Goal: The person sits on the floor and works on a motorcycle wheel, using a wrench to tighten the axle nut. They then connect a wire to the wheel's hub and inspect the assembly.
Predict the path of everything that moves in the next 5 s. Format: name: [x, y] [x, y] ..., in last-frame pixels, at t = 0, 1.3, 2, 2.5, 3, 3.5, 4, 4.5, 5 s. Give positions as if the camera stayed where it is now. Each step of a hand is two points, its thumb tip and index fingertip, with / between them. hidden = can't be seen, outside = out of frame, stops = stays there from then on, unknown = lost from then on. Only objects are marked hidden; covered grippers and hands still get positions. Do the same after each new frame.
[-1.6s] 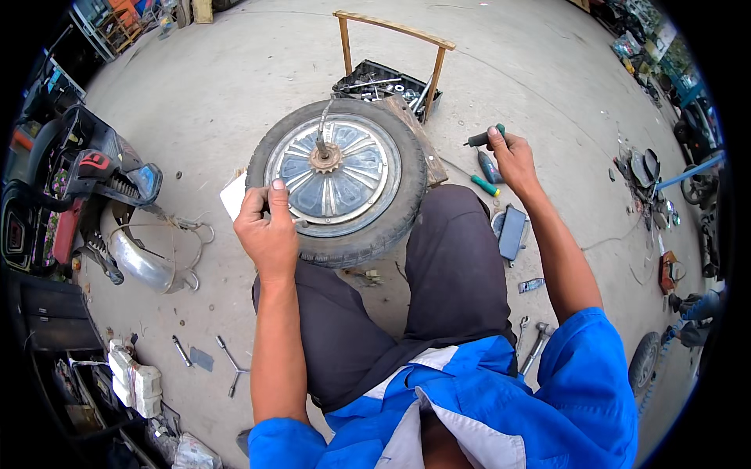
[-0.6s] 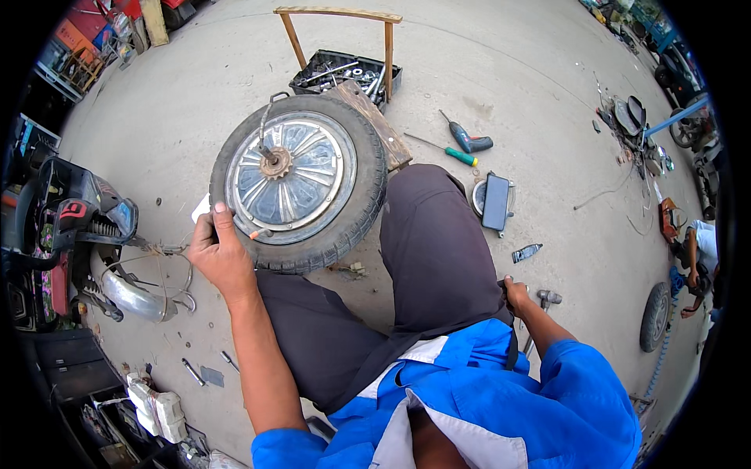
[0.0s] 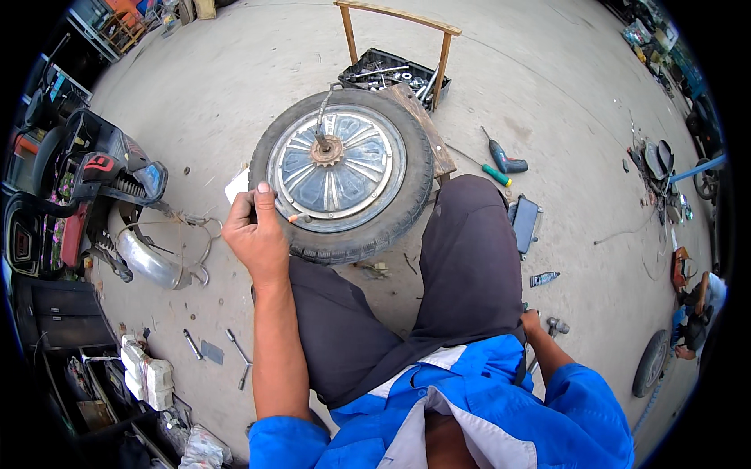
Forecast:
left hand: [262, 182]/[275, 200] [238, 196]/[251, 207] [217, 159]/[223, 165] [242, 178]/[241, 184] [248, 176]/[254, 190] [254, 171]/[256, 190] [257, 169]/[260, 188] [246, 166]/[257, 174] [224, 170]/[230, 175]
right hand: [515, 311]/[519, 317] [551, 178]/[546, 186] [423, 105]/[433, 118] [425, 117]/[437, 133] [410, 117]/[426, 140] [400, 125]/[427, 144] [399, 127]/[424, 143] [396, 125]/[422, 143] [398, 135]/[423, 145]

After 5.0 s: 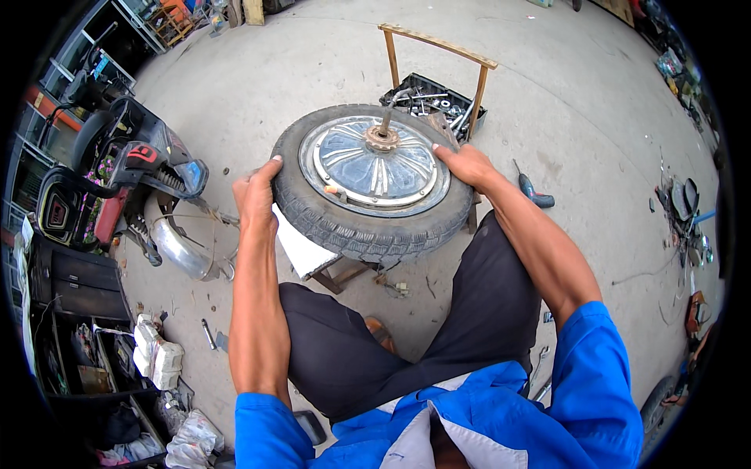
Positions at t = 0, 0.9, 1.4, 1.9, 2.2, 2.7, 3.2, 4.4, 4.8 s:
motorcycle wheel with hub motor and cable: [373, 179] [396, 156] [445, 127] [440, 134] [435, 127] [450, 111] [453, 106] [448, 104] [454, 100]
left hand: [275, 158]/[279, 166] [308, 60]/[289, 55] [406, 10]/[400, 18] [413, 13]/[410, 22] [426, 9]/[422, 19] outside/[447, 3] outside [380, 123]/[381, 120] [384, 123]/[386, 120]
right hand: [436, 148]/[458, 161] [444, 168]/[441, 181] [477, 140]/[470, 143] [476, 92]/[474, 89] [474, 94]/[477, 97] [481, 85]/[487, 93] [489, 102]/[482, 92] [484, 98]/[486, 95] [486, 98]/[488, 97]

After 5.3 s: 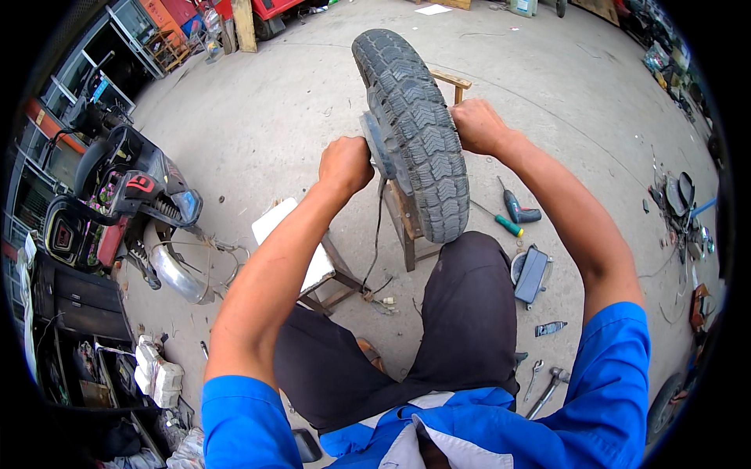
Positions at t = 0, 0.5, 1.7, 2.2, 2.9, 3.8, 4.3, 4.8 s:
motorcycle wheel with hub motor and cable: [413, 138] [406, 144] [408, 161] [416, 163] [425, 158] [425, 161] [429, 156] [422, 166]
silver adjustable wrench: [533, 378] [533, 378] [533, 378] [533, 378] [533, 378] [532, 367] [506, 126] [408, 94]
left hand: [361, 161]/[360, 159] [362, 166]/[360, 165] [366, 172]/[360, 168] [358, 112]/[345, 86] [432, 68]/[395, 38] [437, 76]/[399, 35] [421, 58]/[419, 45] [372, 50]/[406, 47]
right hand: [457, 127]/[453, 125] [455, 134]/[455, 130] [344, 97]/[372, 37] [370, 63]/[389, 26] [552, 201]/[545, 200] [529, 365]/[530, 370] [505, 68]/[477, 83] [403, 54]/[398, 67]

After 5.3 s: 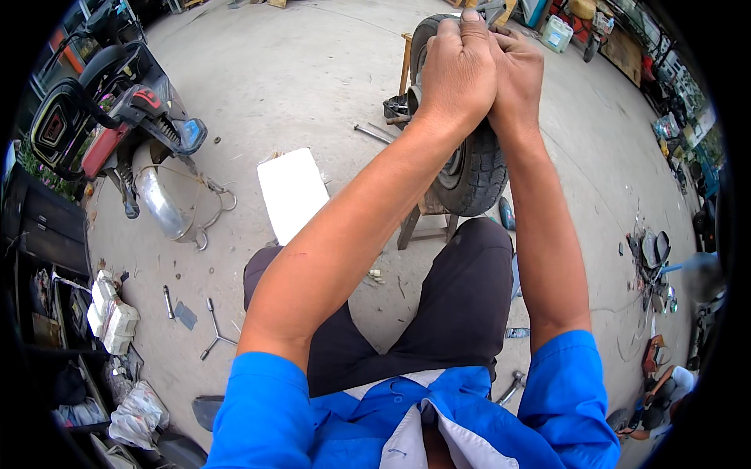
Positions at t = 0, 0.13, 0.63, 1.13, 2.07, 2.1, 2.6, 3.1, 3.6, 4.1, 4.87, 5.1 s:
motorcycle wheel with hub motor and cable: [464, 147] [460, 148] [467, 114] [469, 120] [469, 126] [469, 127] [475, 121] [478, 121] [478, 123] [457, 135] [457, 145] [453, 145]
silver adjustable wrench: [488, 16] [480, 10] [397, 69] [404, 153] [407, 139] [406, 141] [414, 133] [410, 140] [414, 127] [392, 137] [398, 134] [393, 139]
left hand: [465, 10]/[473, 39] [460, 8]/[478, 35] [398, 79]/[413, 95] [400, 141]/[410, 149] [414, 118]/[408, 122] [415, 119]/[408, 123] [428, 144]/[422, 157] [421, 150]/[409, 159] [408, 130]/[415, 154] [383, 132]/[394, 150] [391, 133]/[398, 153] [390, 141]/[397, 163]
right hand: [475, 26]/[472, 46] [473, 23]/[470, 44] [471, 55]/[489, 30] [475, 62]/[493, 35] [463, 61]/[477, 32] [463, 61]/[477, 32] [485, 60]/[497, 37] [487, 63]/[500, 39] [485, 61]/[498, 37] [444, 64]/[460, 43] [445, 68]/[457, 47] [441, 68]/[453, 45]

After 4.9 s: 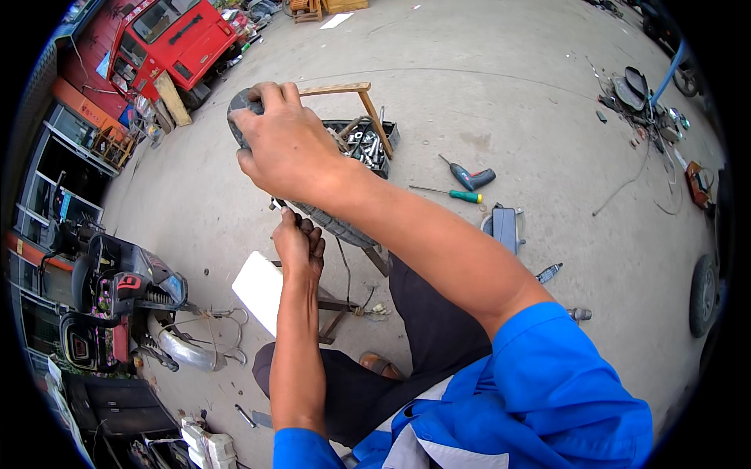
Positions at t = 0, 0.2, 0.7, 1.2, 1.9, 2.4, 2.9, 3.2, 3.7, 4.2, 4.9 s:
motorcycle wheel with hub motor and cable: [311, 197] [308, 200] [312, 183] [312, 175] [312, 170] [309, 169] [301, 187] [305, 193] [309, 186] [320, 176] [319, 166]
silver adjustable wrench: [284, 209] [288, 212] [293, 210] [291, 200] [291, 199] [301, 198] [289, 209] [283, 211] [291, 210] [298, 209] [288, 199]
left hand: [284, 208]/[298, 221] [291, 212]/[309, 224] [301, 209]/[315, 218] [296, 200]/[313, 216] [296, 196]/[313, 209] [307, 201]/[326, 208] [295, 208]/[311, 222] [284, 209]/[291, 227] [307, 210]/[320, 211] [302, 212]/[320, 228] [292, 199]/[308, 218]
right hand: [248, 151]/[247, 121] [246, 155]/[243, 123] [254, 143]/[251, 111] [262, 128]/[254, 95] [267, 125]/[257, 90] [268, 123]/[259, 86] [247, 147]/[240, 115] [242, 152]/[238, 129] [242, 160]/[241, 133] [259, 127]/[254, 100] [270, 118]/[264, 87]

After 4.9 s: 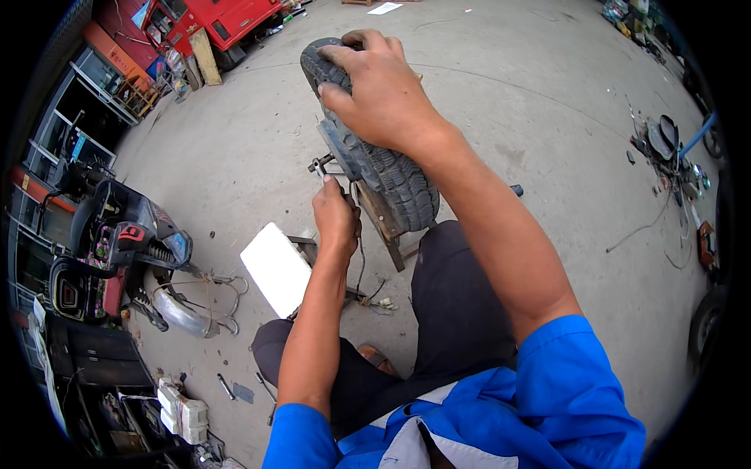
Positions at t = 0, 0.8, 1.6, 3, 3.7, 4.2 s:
motorcycle wheel with hub motor and cable: [372, 147] [370, 152] [358, 158] [361, 148] [352, 155] [371, 142]
silver adjustable wrench: [323, 175] [326, 179] [321, 205] hidden hidden hidden
left hand: [326, 176]/[340, 198] [325, 182]/[340, 201] [311, 189]/[326, 210] [316, 188]/[326, 204] [329, 188]/[340, 189] [316, 181]/[333, 181]
right hand: [332, 86]/[330, 52] [326, 90]/[325, 58] [284, 129]/[285, 102] [279, 130]/[278, 112] [284, 123]/[286, 103] [287, 117]/[292, 107]

